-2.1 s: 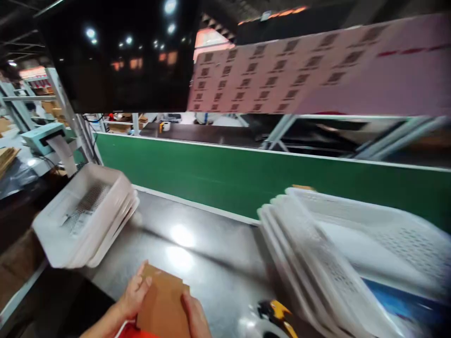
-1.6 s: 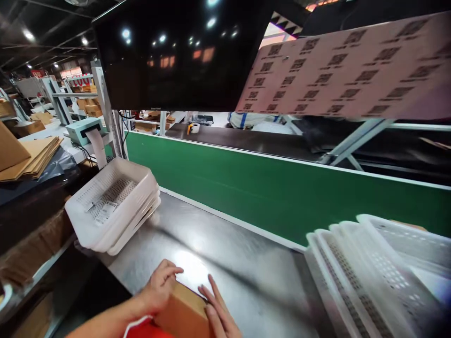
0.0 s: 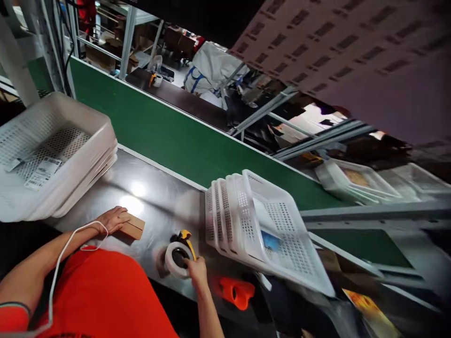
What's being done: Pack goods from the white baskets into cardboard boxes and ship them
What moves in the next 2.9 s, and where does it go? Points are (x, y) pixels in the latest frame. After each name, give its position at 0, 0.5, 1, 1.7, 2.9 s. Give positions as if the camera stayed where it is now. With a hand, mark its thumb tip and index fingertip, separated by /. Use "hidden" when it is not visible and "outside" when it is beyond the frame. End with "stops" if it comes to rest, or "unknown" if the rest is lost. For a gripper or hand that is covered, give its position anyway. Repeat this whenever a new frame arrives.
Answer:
small brown cardboard box: (131, 226) (126, 224) (122, 228) (123, 226) (124, 223)
yellow tape dispenser with clear tape: (180, 255) (140, 230) (139, 232) (135, 228) (144, 234)
left hand: (121, 224)/(131, 219) (124, 227)/(129, 220) (124, 213)/(128, 221) (114, 213)/(117, 218) (114, 231)/(126, 215)
right hand: (184, 255)/(189, 251) (151, 238)/(138, 224) (152, 239)/(137, 225) (143, 239)/(136, 224) (148, 244)/(141, 228)

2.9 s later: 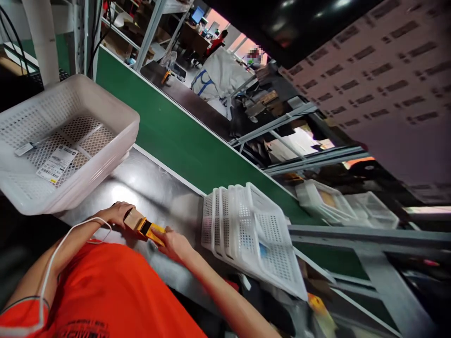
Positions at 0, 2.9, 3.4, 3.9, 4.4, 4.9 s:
small brown cardboard box: (133, 221) hidden (145, 222) (146, 221) (145, 224) (149, 222)
yellow tape dispenser with clear tape: (151, 234) hidden (195, 256) stops
small item in clear plastic bag: (27, 147) (5, 134) (103, 170) (144, 220) (139, 222) (143, 220)
left hand: (122, 228)/(134, 213) (39, 137)/(36, 146) (124, 178)/(121, 171) unknown

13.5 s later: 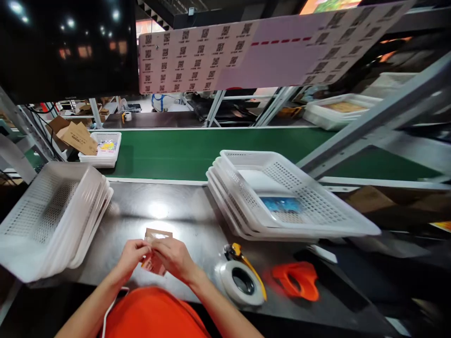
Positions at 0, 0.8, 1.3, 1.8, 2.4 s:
white shipping label: (153, 258) (154, 281) (168, 249) (158, 245) (158, 245)
left hand: (153, 248)/(152, 250) (157, 271)/(154, 272) (126, 259)/(127, 259) (137, 267)/(142, 269) (136, 266)/(141, 268)
right hand: (153, 246)/(148, 251) (154, 271)/(153, 273) (174, 233)/(179, 233) (165, 234)/(165, 228) (157, 239)/(156, 228)

